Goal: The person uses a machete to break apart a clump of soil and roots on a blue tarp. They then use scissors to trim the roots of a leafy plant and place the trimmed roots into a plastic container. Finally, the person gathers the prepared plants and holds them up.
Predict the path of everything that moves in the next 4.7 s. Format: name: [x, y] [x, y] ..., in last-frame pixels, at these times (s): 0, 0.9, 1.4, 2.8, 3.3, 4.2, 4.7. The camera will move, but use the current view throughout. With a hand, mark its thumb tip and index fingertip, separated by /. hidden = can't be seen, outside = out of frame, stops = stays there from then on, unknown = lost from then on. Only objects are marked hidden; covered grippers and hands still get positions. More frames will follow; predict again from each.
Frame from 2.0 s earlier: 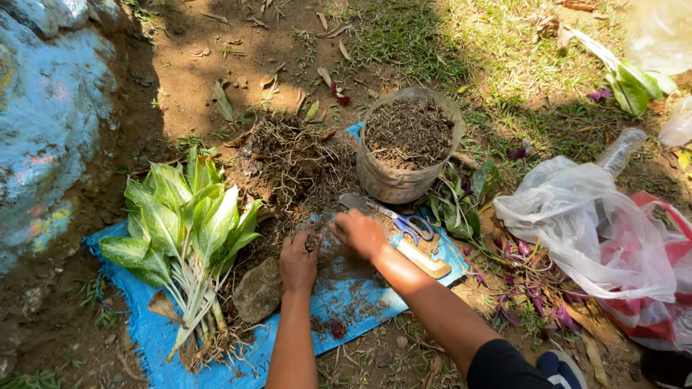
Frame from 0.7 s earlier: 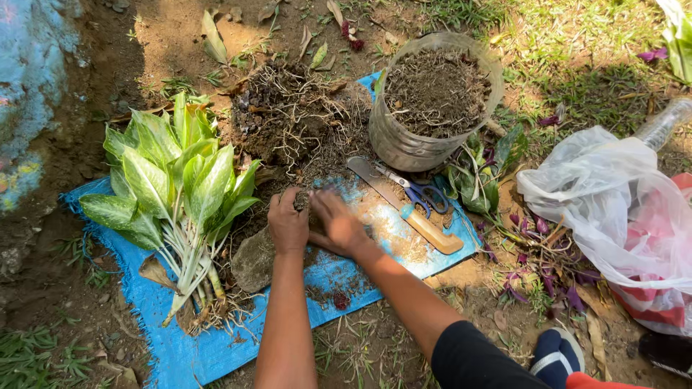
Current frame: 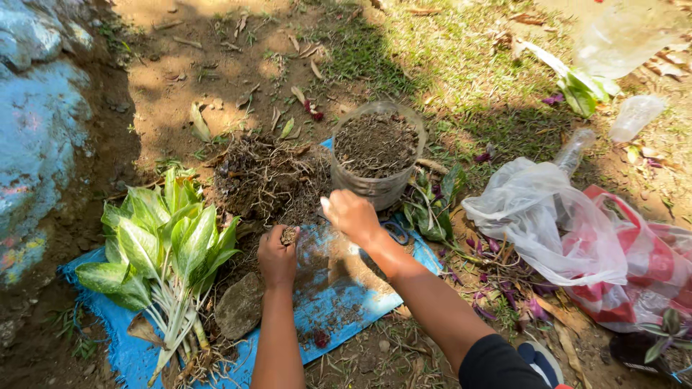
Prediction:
clear plastic container of soil: [375, 155] [375, 155] [376, 163] [364, 165] stops
blue-handled scissors: [397, 232] [397, 232] [397, 232] [397, 232] [374, 231] [411, 119] [381, 143]
left hand: [298, 230]/[286, 228] [308, 150]/[297, 135] [352, 137]/[342, 125] [332, 181]/[311, 162] [319, 192]/[309, 189] [310, 179]/[302, 169] [344, 188]/[334, 170]
right hand: [324, 204]/[337, 206] [345, 155]/[350, 149] [398, 137]/[404, 134] [365, 144]/[367, 127] [375, 233]/[380, 215] [402, 112]/[405, 103] [379, 144]/[376, 138]

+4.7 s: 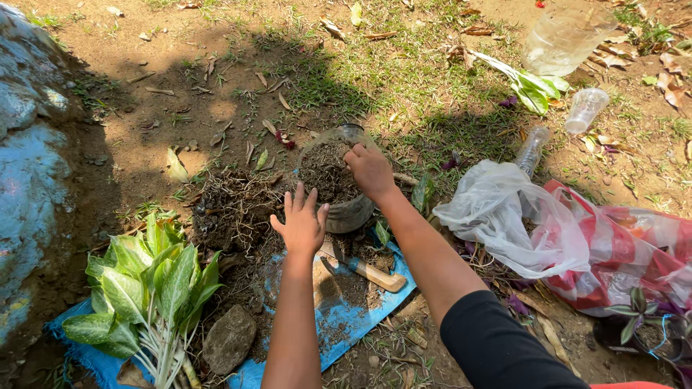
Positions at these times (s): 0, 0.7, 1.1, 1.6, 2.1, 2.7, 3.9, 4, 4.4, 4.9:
blue-handled scissors: [348, 160] [372, 161] stops
wooden-handled machete: [356, 265] [356, 265] [339, 248] [363, 185] [374, 198] stops
bunch of leafy plants with roots: [151, 303] [151, 303] [151, 303] [151, 303] [151, 303] [151, 303] [148, 284] [130, 271] [197, 200] [272, 155]
left hand: [325, 206]/[313, 190] [312, 230]/[295, 207] [295, 231]/[276, 211] [293, 220]/[272, 200] [282, 238]/[260, 218] [236, 298]/[213, 272] [205, 324]/[178, 330] [194, 304]/[174, 308] [246, 257]/[239, 244] [295, 250]/[273, 223]
right hand: [353, 160]/[349, 154] [351, 265]/[343, 252] [335, 240]/[336, 234] [365, 166]/[367, 167] [329, 198]/[322, 177] [264, 262]/[252, 226] [262, 272]/[259, 237] [255, 273]/[254, 237] [232, 254]/[248, 221] [267, 215]/[283, 216]

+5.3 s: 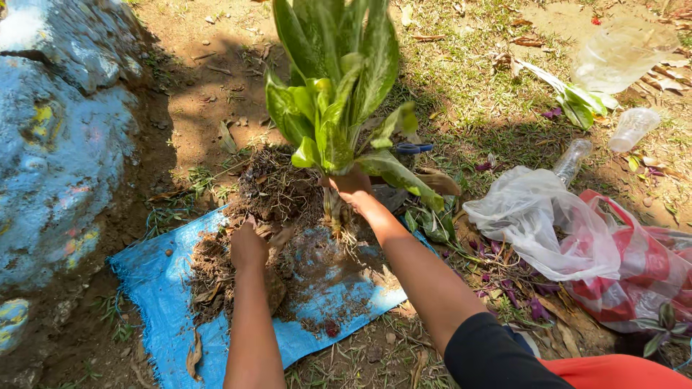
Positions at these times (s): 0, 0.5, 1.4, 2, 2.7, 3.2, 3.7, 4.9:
clear plastic container of soil: [389, 190] [389, 190] [389, 190] [389, 190] [389, 190] [389, 190] [386, 175] [380, 75]
blue-handled scissors: [411, 149] [411, 149] [411, 149] [411, 149] [411, 149] [411, 149] [411, 149] [403, 89]
wooden-handled machete: [435, 184] [435, 184] [435, 184] [435, 184] [435, 184] [435, 184] [435, 184] [401, 151]
bunch of leafy plants with roots: [337, 119] [331, 131] [267, 141] [321, 83] [348, 75] [358, 143] [363, 140] [348, 83]
left hand: [266, 239]/[253, 226] [329, 206]/[324, 189] [308, 192]/[302, 176] [344, 145]/[330, 129] [358, 134]/[349, 118] [369, 162]/[329, 148] [335, 162]/[320, 174] [291, 119]/[290, 124]
right hand: [322, 172]/[327, 176] [321, 156]/[315, 173] [318, 211]/[316, 209] [378, 136]/[376, 127] [394, 124]/[391, 116] [388, 146]/[401, 150] [391, 161]/[397, 173] [402, 106]/[394, 116]

